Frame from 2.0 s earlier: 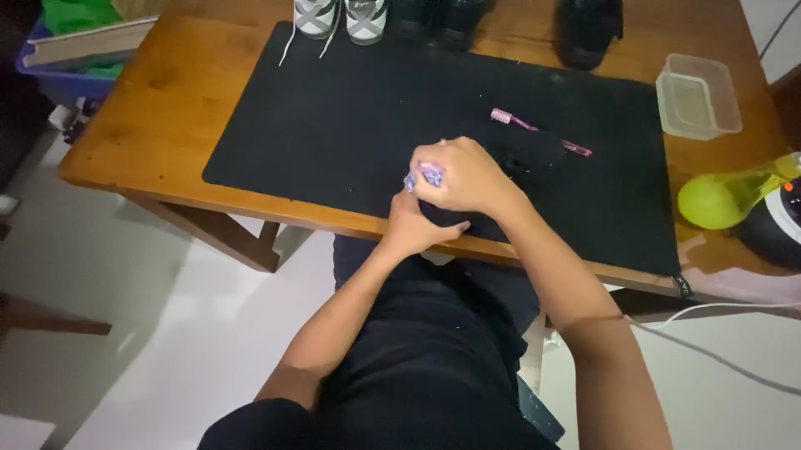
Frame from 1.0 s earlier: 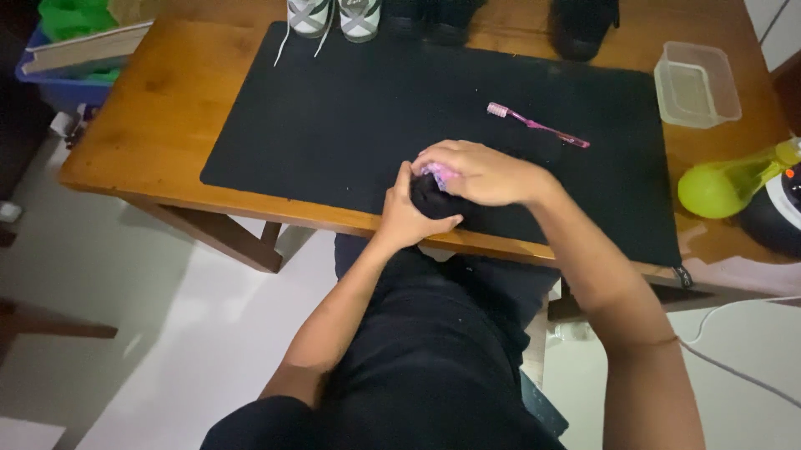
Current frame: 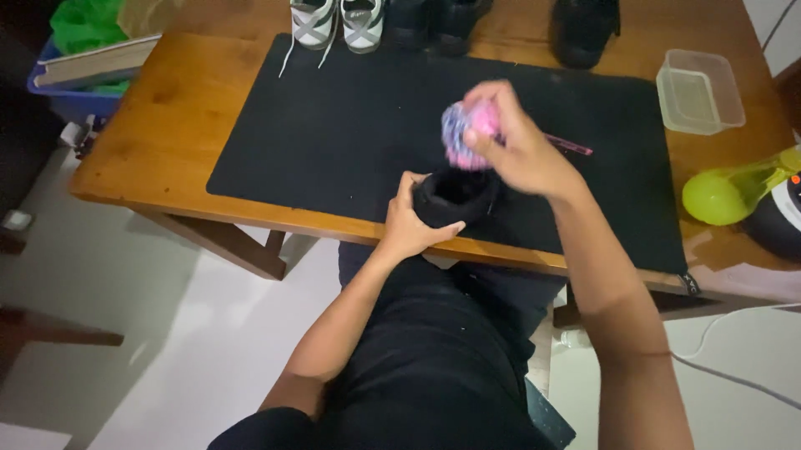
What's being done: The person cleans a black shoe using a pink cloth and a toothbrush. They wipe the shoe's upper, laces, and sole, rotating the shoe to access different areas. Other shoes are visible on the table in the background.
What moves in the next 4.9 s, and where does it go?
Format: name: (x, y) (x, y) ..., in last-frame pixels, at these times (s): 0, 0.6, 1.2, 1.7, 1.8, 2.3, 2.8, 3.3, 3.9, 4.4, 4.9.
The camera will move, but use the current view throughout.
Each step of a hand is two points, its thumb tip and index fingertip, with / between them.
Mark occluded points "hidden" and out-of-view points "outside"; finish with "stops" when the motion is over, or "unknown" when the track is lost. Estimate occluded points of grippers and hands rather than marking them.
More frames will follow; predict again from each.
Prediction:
black shoe: (459, 191) (461, 191) (460, 191) (478, 166) (480, 166) (474, 162) (475, 166) (473, 168) (475, 167) (471, 177) (468, 180)
pink and blue cloth: (469, 132) (446, 201) (493, 158) (557, 145) (559, 149) (491, 182) (499, 184) (505, 175) (515, 162) (484, 228) (514, 157)
left hand: (460, 224)/(429, 184) (464, 234)/(429, 169) (466, 219)/(431, 176) (474, 198)/(437, 160) (473, 206)/(439, 162) (463, 210)/(438, 164) (461, 217)/(435, 172) (461, 217)/(434, 175) (464, 223)/(436, 189) (466, 230)/(431, 191) (469, 235)/(425, 186)
right hand: (465, 136)/(467, 108) (439, 195)/(440, 182) (517, 132)/(514, 135) (586, 133)/(584, 125) (569, 145)/(580, 136) (480, 182)/(491, 167) (486, 183)/(499, 170) (495, 171)/(508, 155) (512, 165)/(514, 148) (477, 229)/(485, 213) (511, 157)/(514, 148)

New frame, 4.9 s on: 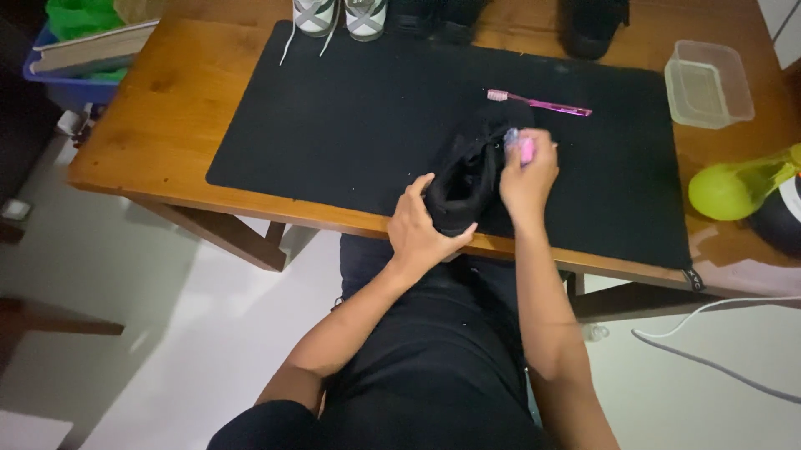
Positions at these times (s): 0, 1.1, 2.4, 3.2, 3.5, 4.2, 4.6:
black shoe: (473, 169) (474, 170) (463, 157) (459, 148) (456, 145) (458, 151) (464, 148)
pink and blue cloth: (519, 146) (487, 229) (494, 228) (502, 202) (505, 191) (510, 98) (508, 95)
left hand: (473, 226)/(430, 175) (460, 243)/(444, 177) (467, 231)/(451, 176) (471, 221)/(450, 189) (478, 215)/(445, 189) (440, 95)/(419, 89) (455, 69)/(446, 64)
right hand: (516, 147)/(520, 138) (477, 224)/(478, 215) (487, 220)/(487, 218) (494, 196)/(492, 187) (497, 185)/(495, 177) (514, 92)/(512, 92) (497, 92)/(503, 86)

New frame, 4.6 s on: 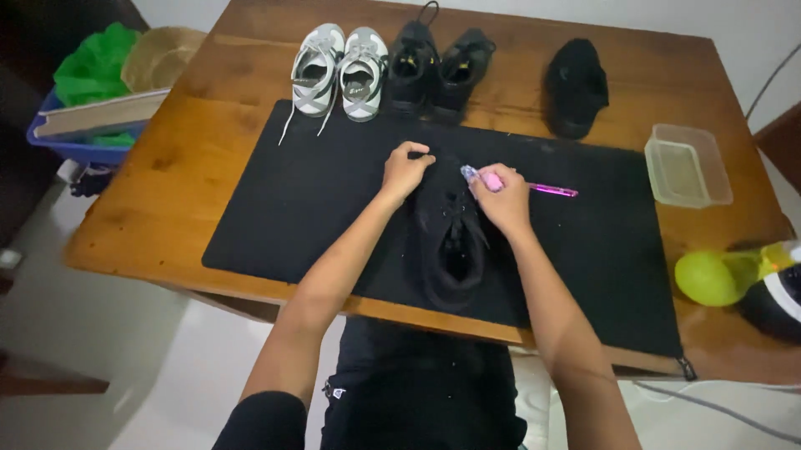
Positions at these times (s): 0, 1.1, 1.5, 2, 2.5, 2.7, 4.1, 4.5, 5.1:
pink and blue cloth: (483, 179) (487, 173) (487, 172) (482, 166) (473, 170) (470, 175) (473, 160) (475, 163) (483, 193)
left hand: (432, 156)/(423, 148) (422, 156)/(412, 146) (424, 155)/(412, 142) (431, 165)/(416, 145) (426, 176)/(416, 159) (431, 176)/(421, 162) unknown
right hand: (473, 177)/(477, 171) (477, 163)/(472, 155) (474, 165)/(471, 162) (465, 167)/(470, 156) (459, 166)/(461, 158) (457, 174)/(455, 170) (463, 164)/(464, 150) (463, 162)/(465, 150) (464, 205)/(465, 190)

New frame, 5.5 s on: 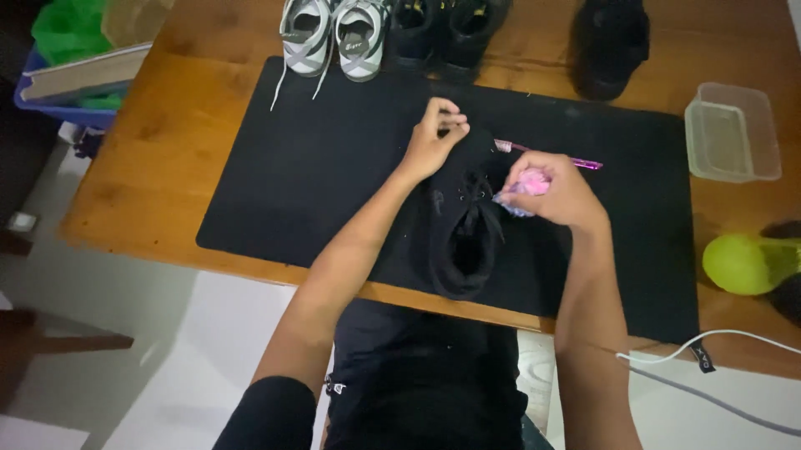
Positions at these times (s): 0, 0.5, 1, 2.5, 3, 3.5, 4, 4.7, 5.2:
black shoe: (464, 212) (465, 209) (466, 211) (472, 227) (469, 227) (467, 229) (468, 231) (463, 224) (461, 227)
pink and blue cloth: (526, 189) (532, 168) (527, 147) (528, 152) (514, 130) (495, 143) (484, 151) (475, 143) (464, 132)
left hand: (468, 124)/(456, 110) (451, 120)/(458, 116) (456, 125)/(464, 120) (479, 161)/(477, 133) (481, 161)/(490, 119) (484, 163)/(493, 123) (484, 164)/(493, 120) (478, 149)/(492, 119) (467, 132)/(466, 123)
right hand: (501, 204)/(506, 186) (508, 171)/(518, 157) (513, 139)/(518, 130) (509, 149)/(513, 136) (505, 135)/(530, 99) (493, 163)/(506, 115) (495, 149)/(492, 131) (487, 159)/(499, 143) (476, 165)/(488, 140)

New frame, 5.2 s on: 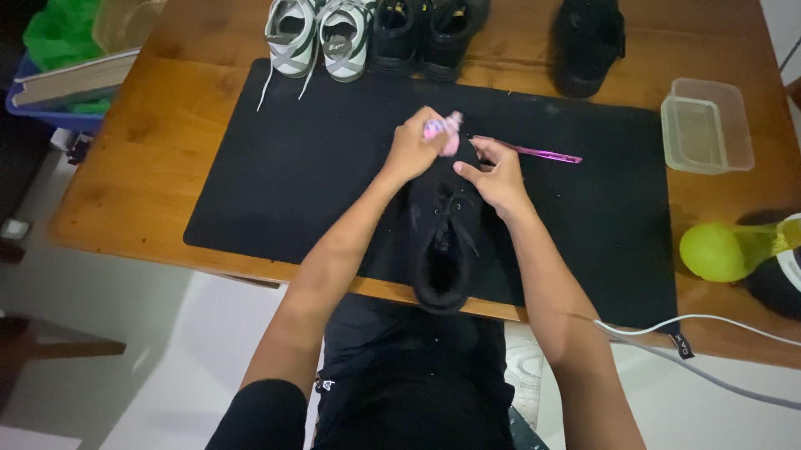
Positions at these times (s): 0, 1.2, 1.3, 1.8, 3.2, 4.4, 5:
black shoe: (444, 226) (436, 230) (442, 226) (450, 214) (465, 205) (451, 193) (456, 196)
pink and blue cloth: (443, 132) (458, 135) (445, 114) (420, 135) (420, 225) (429, 123) (421, 191)
left hand: (445, 133)/(444, 124) (463, 142)/(468, 129) (449, 123)/(448, 115) (427, 130)/(424, 132) (426, 225)/(422, 218) (434, 121)/(430, 129) (424, 193)/(419, 196)
right hand: (454, 164)/(465, 140) (438, 171)/(481, 140) (447, 165)/(489, 138) (467, 146)/(498, 131) (492, 129)/(506, 129) (487, 130)/(498, 130) (486, 131)/(500, 130)

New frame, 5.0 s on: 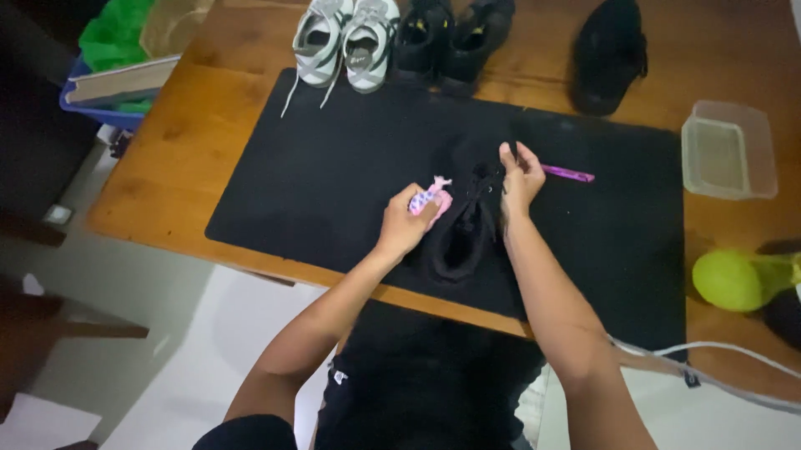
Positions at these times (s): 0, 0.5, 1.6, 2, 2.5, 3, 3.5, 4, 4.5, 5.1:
black shoe: (468, 206) (465, 209) (451, 214) (447, 222) (450, 222) (450, 222) (444, 197) (456, 223) (440, 204) (458, 224)
pink and blue cloth: (431, 200) (419, 220) (440, 132) (482, 157) (497, 157) (500, 159) (483, 172) (505, 150) (478, 186) (507, 177)
left hand: (434, 202)/(428, 205) (424, 225)/(420, 220) (448, 130)/(440, 123) (483, 155)/(478, 109) (471, 162)/(450, 135) (469, 151)/(463, 137) (429, 119)/(417, 111) (466, 145)/(457, 129) (425, 117)/(417, 112) (449, 130)/(439, 125)
right hand: (500, 143)/(514, 143) (499, 144)/(514, 142) (474, 156)/(484, 148) (469, 162)/(474, 136) (487, 158)/(504, 142) (501, 148)/(498, 146) (477, 159)/(488, 153) (507, 140)/(510, 153) (469, 169)/(472, 186) (502, 159)/(506, 173)

